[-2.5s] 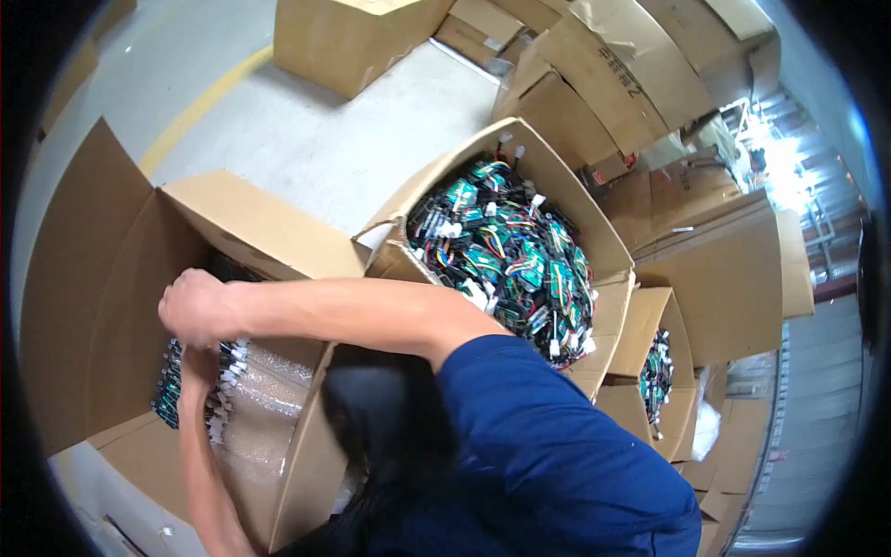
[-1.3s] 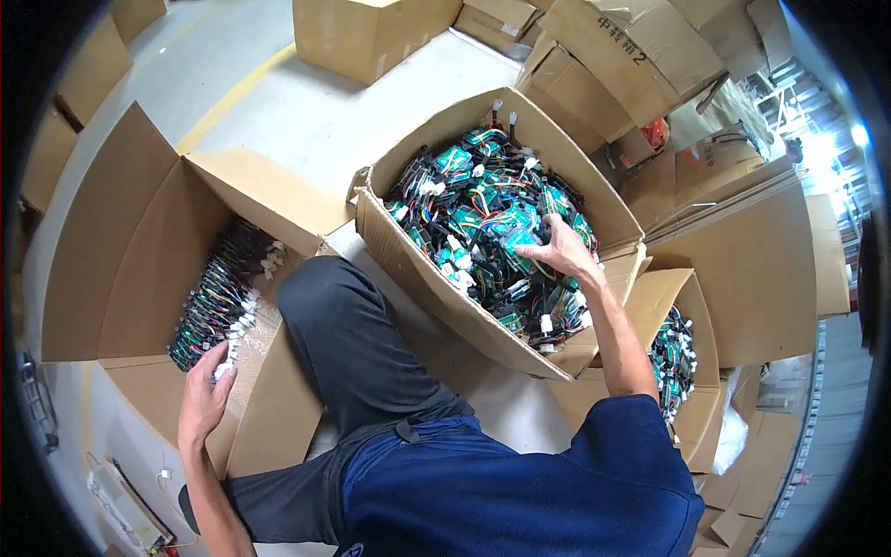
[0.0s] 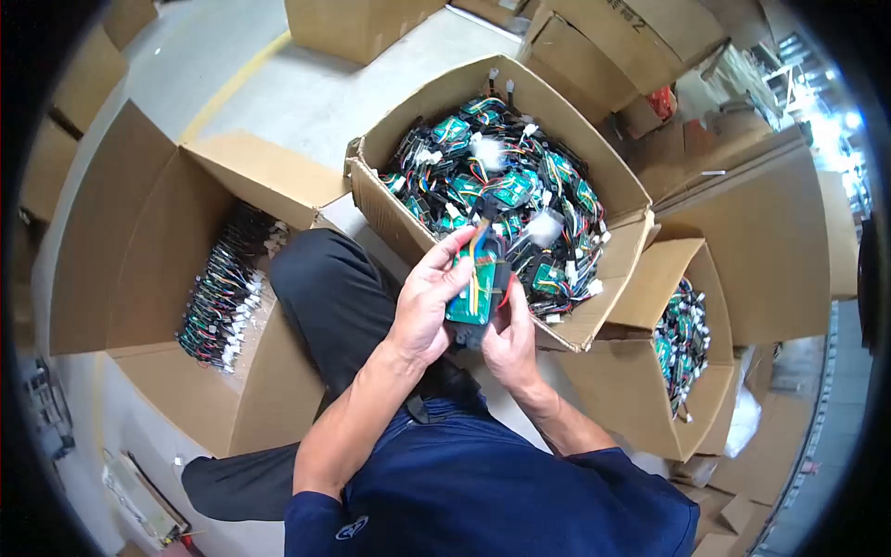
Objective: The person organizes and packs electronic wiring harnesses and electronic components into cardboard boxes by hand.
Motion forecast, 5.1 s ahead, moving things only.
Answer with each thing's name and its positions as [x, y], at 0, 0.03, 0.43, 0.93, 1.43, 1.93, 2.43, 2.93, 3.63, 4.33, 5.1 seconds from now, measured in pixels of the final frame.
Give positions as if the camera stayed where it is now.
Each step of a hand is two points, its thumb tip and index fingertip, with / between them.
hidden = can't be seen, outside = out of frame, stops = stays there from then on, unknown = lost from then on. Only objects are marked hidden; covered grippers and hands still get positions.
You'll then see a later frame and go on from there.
bunch of green circuit boards with wires: [476, 284] [481, 290] [432, 322] [363, 326] [376, 321] [337, 319] [364, 309] [334, 331] [240, 363] [108, 343] [228, 357]
left hand: [460, 254]/[470, 228] [466, 264]/[470, 233] [402, 309]/[354, 243] [319, 317]/[372, 284] [315, 302]/[389, 249] [278, 317]/[355, 258] [303, 314]/[340, 267] [266, 340]/[309, 286] [214, 370]/[237, 315] [84, 353]/[99, 334] [238, 370]/[243, 381]
right hand: [492, 304]/[512, 262] [482, 303]/[501, 264] [410, 382]/[423, 286] [477, 236]/[492, 230] [414, 358]/[426, 330] [521, 187]/[515, 169] [389, 265]/[399, 245] [568, 226]/[582, 210] [284, 276]/[257, 257] [148, 307]/[144, 252] [254, 357]/[249, 335]

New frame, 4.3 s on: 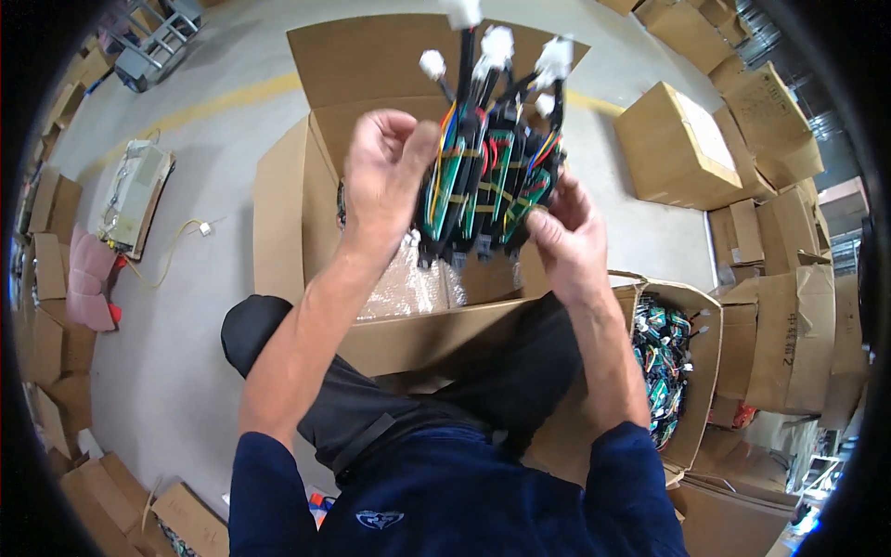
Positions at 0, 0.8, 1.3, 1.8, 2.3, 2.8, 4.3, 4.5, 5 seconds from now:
bunch of green circuit boards with wires: [484, 178] [380, 259] [366, 289] [372, 288] [375, 291] [362, 290] [382, 275] stops
left hand: [428, 125]/[418, 126] [364, 264]/[354, 274] [353, 300]/[353, 300] [356, 285]/[351, 289] [375, 286]/[386, 262] [362, 308]/[373, 284] [385, 281]/[390, 273] [381, 283]/[384, 273] [388, 283]/[391, 276]
right hand: [529, 216]/[537, 166] [389, 275]/[399, 256] [377, 304]/[385, 287] [376, 303]/[389, 291] [374, 300]/[380, 290] [484, 190]/[485, 162] [610, 472]/[632, 452] [600, 452]/[620, 415] [588, 450]/[603, 427]

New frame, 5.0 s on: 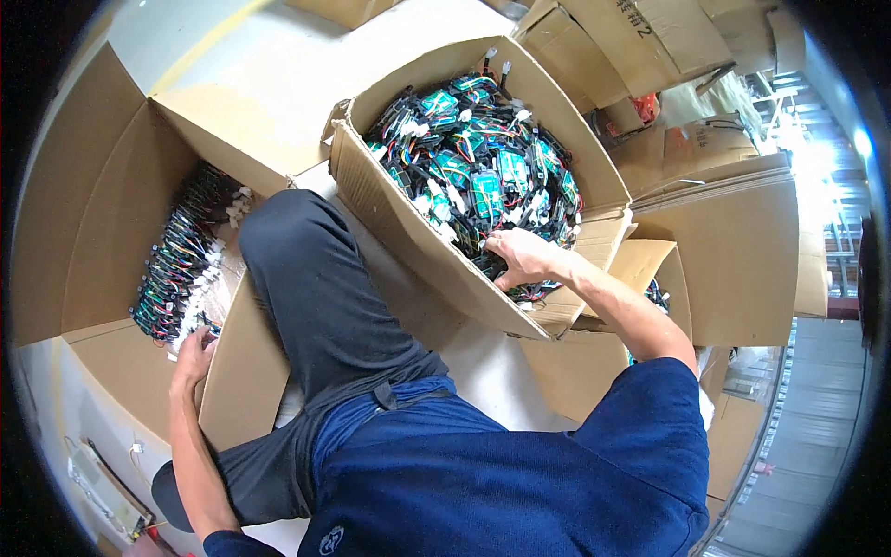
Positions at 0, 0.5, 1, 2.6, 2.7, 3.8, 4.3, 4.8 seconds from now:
bunch of green circuit boards with wires: [498, 260] [533, 249] hidden [78, 460] [76, 462] [265, 339] [300, 322] [234, 348]
left hand: [215, 341]/[213, 331] [206, 331]/[202, 319] [313, 216]/[437, 197] [173, 396]/[184, 264] [160, 405]/[174, 278] [196, 331]/[273, 267] [229, 291]/[320, 248] [178, 336]/[233, 262]
right hand: [498, 286]/[491, 250] [548, 255]/[554, 234] [504, 222]/[536, 188] [244, 309]/[270, 168] [250, 314]/[269, 169] [459, 220]/[467, 208] [544, 202]/[569, 184] [452, 222]/[460, 189]

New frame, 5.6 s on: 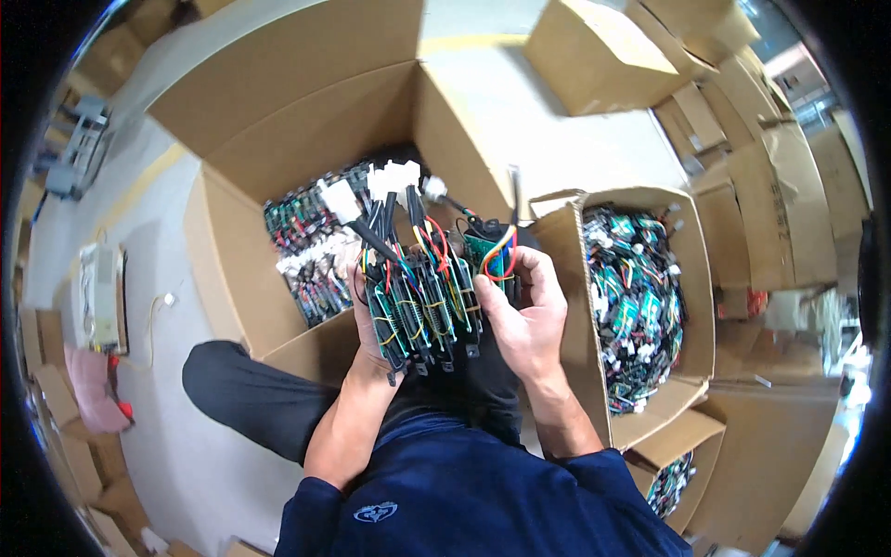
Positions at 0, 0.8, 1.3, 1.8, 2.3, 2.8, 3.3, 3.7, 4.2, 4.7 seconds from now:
bunch of green circuit boards with wires: [432, 299] [374, 293] [361, 235] [325, 174] [357, 266] [353, 275] [356, 271] [360, 272] [372, 262] [372, 262]
bunch of green circuit boards with wires: hidden hidden hidden hidden hidden hidden hidden hidden [639, 372] [622, 385]
left hand: [349, 260]/[417, 242] [326, 265]/[387, 232] [330, 196]/[315, 172] [327, 190]/[323, 192] [359, 278]/[359, 285] [348, 296]/[337, 298] [368, 283]/[369, 260] [367, 293]/[368, 267] [351, 277]/[358, 249] [343, 268]/[344, 243]
right hand: [479, 285]/[496, 256] [439, 288]/[451, 252] [434, 250]/[454, 194] [367, 178]/[372, 143] [383, 274]/[389, 252] [375, 287]/[377, 276] [376, 282]/[379, 270] [370, 224]/[372, 211] [667, 332]/[674, 326] [621, 403]/[636, 369]

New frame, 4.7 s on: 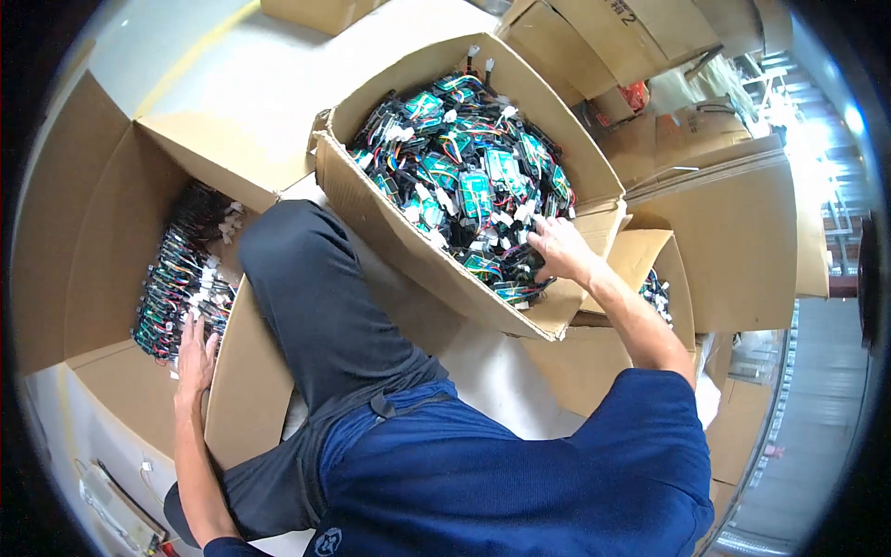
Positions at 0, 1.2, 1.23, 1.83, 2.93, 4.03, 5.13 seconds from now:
bunch of green circuit boards with wires: [529, 256] [613, 172] [618, 165] [614, 135] [238, 315] [211, 357] [248, 364]
left hand: [209, 339]/[196, 317] [193, 324]/[181, 310] [188, 322]/[177, 307] [214, 276]/[204, 240] [172, 330]/[210, 252] [163, 355]/[188, 310] [172, 345]/[241, 299]
right hand: [539, 275]/[533, 233] [625, 187]/[618, 182] [633, 174]/[625, 170] [625, 134]/[619, 125] [227, 311]/[227, 228] [210, 367]/[182, 311] [443, 184]/[485, 140]

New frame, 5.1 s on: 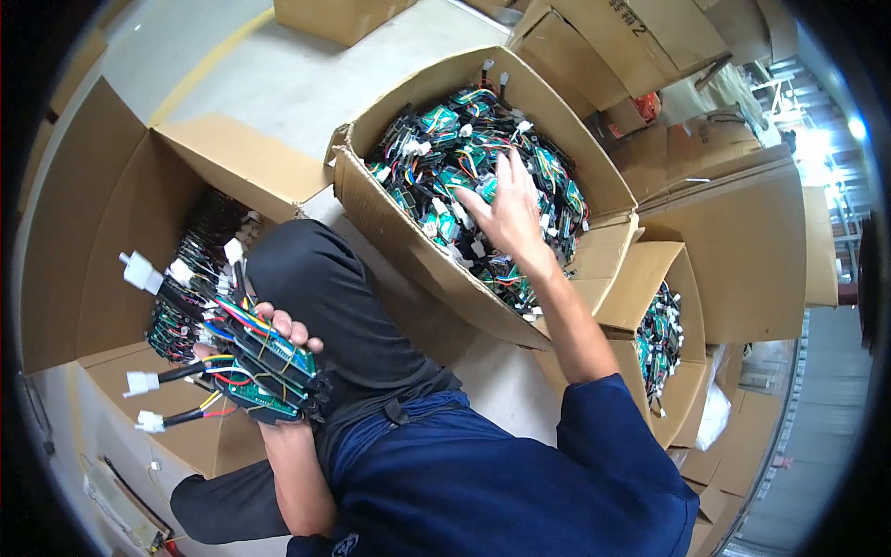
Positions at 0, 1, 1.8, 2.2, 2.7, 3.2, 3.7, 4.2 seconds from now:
bunch of green circuit boards with wires: [267, 368] [269, 366] [234, 391] [246, 386] [228, 386] [193, 363] [139, 288] [259, 263]
left hand: [193, 347]/[264, 305] [222, 349]/[270, 305] [175, 386]/[199, 330] [192, 399]/[208, 344] [169, 402]/[191, 348] [124, 377]/[152, 386] [122, 319]/[118, 315] [262, 280]/[261, 277]
right hand: [460, 198]/[501, 155] [525, 205]/[530, 176] [335, 388]/[257, 381] [270, 383]/[246, 322] [262, 369]/[229, 312] [228, 382]/[215, 322] [164, 289]/[158, 258] [267, 259]/[263, 235]

